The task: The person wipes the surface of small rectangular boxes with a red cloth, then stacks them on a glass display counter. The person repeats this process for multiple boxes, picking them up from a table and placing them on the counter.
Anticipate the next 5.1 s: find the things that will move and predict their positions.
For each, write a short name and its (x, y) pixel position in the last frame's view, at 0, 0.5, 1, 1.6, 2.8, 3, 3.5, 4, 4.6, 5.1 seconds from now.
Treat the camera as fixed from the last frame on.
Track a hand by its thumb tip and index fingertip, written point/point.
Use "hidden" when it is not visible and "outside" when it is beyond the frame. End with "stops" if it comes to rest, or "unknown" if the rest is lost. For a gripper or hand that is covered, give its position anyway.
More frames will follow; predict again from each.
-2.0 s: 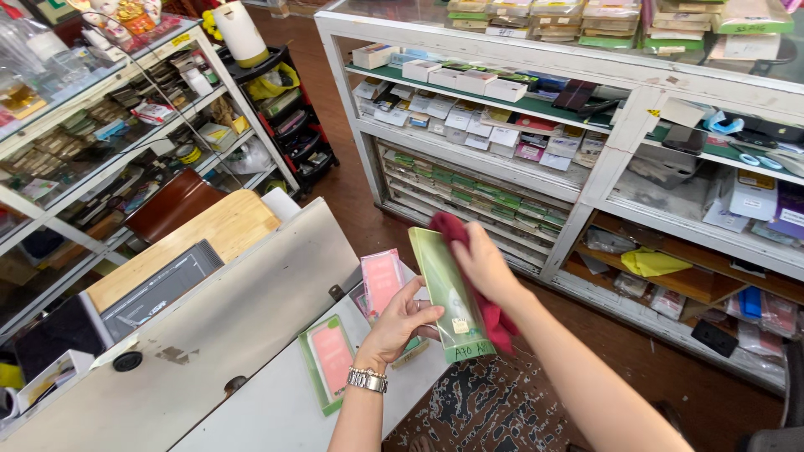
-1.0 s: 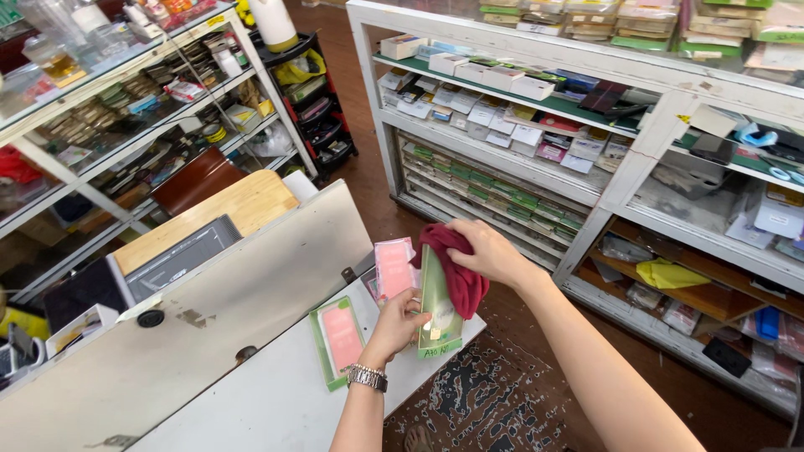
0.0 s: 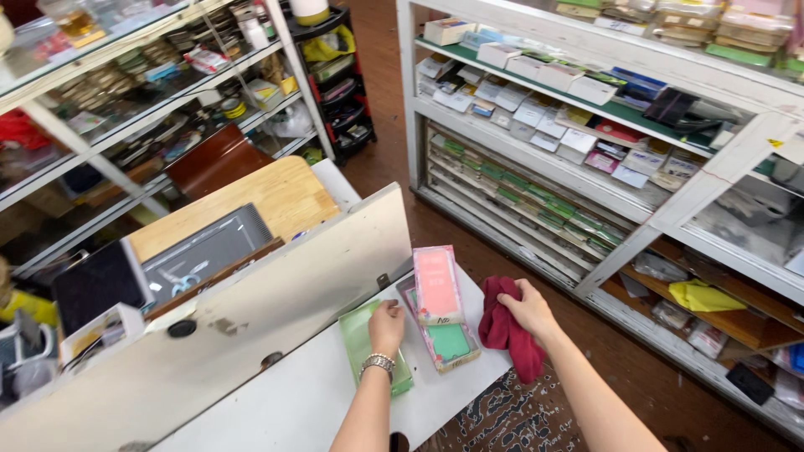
red cloth: (507, 326) (497, 328) (492, 261) (576, 308) (512, 296) (516, 295) (523, 292) (549, 333) (580, 329) (501, 333)
floral box with pink phone case: (437, 284) (435, 287) (484, 279) (541, 327) (464, 276) (465, 274) (454, 291) (478, 285) (478, 290) (429, 306)
left hand: (401, 308)/(395, 302) (421, 296)/(416, 297) (469, 291)/(476, 286) (521, 335)/(521, 325) (457, 290)/(452, 275) (466, 290)/(460, 276) (454, 299)/(445, 287) (463, 296)/(459, 284) (469, 302)/(452, 285) (413, 318)/(414, 308)
right hand: (500, 296)/(507, 286) (458, 309)/(473, 291) (474, 298)/(478, 272) (562, 277)/(555, 265) (507, 341)/(503, 306) (502, 331)/(503, 298) (517, 325)/(521, 302) (586, 284)/(561, 277) (581, 278)/(573, 270) (523, 336)/(507, 304)

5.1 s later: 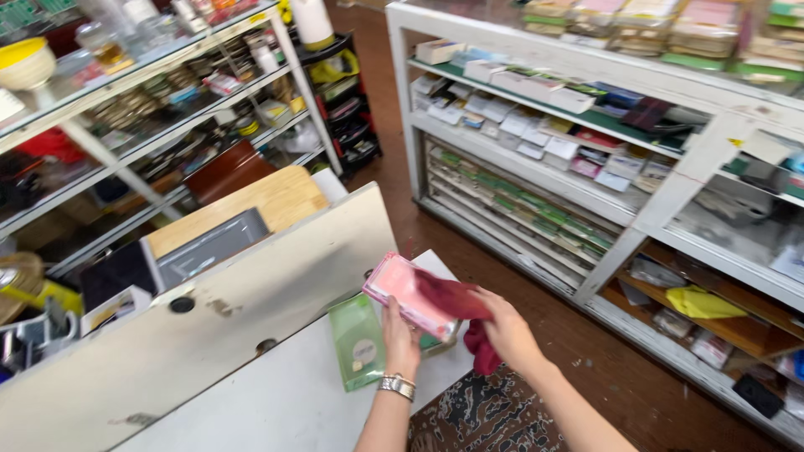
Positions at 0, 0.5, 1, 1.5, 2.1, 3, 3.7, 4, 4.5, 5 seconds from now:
red cloth: (465, 314) (470, 304) (473, 330) (470, 330) (523, 332) (511, 325) (525, 306) (546, 290) (603, 296) (494, 264)
floral box with pink phone case: (410, 295) (368, 336) (361, 342) stops
floral box with teal phone case: (412, 305) (412, 305) (412, 305) (420, 301) (480, 285) (458, 265) (477, 279) (462, 267) (484, 291) (521, 324)
left hand: (392, 304)/(395, 297) (346, 323)/(338, 317) (407, 318)/(397, 317) (422, 315)/(419, 313) (459, 304)/(459, 298) (437, 281)/(437, 274) (456, 290)/(459, 284) (446, 283)/(443, 275) (457, 294)/(460, 288) (494, 309)/(495, 299)
right hand: (485, 318)/(472, 288) (465, 281)/(466, 274) (468, 296)/(471, 292) (460, 300)/(462, 295) (543, 252)/(535, 255) (505, 300)/(511, 284) (541, 258)/(540, 252) (576, 268)/(574, 264) (662, 248)/(658, 247) (514, 285)/(515, 256)

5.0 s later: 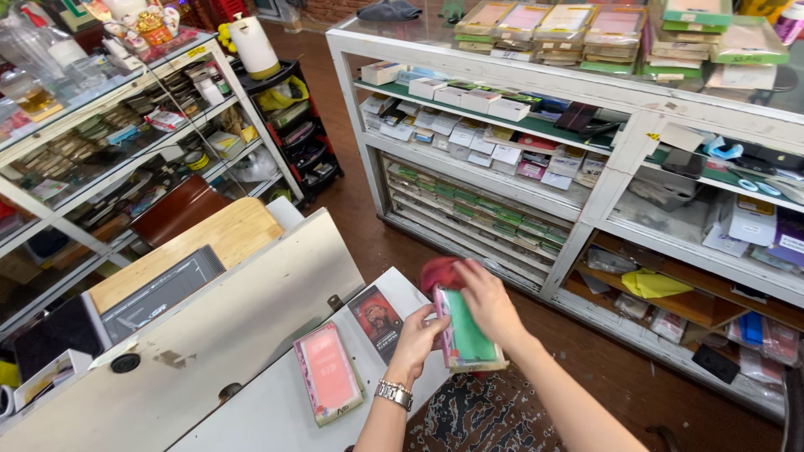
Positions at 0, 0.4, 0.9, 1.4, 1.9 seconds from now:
red cloth: (442, 274) (467, 331) (414, 347) (397, 350) (365, 348)
floral box with teal phone case: (469, 329) (414, 305) (327, 364) (337, 365) (327, 375)
left hand: (448, 318)/(449, 307) (397, 317)/(399, 309) (314, 371)/(310, 365) (317, 362)/(298, 365) (317, 305)/(315, 300)
right hand: (463, 291)/(460, 263) (456, 291)/(451, 291) (389, 306)/(385, 307) (364, 328)/(372, 320) (335, 310)/(346, 299)

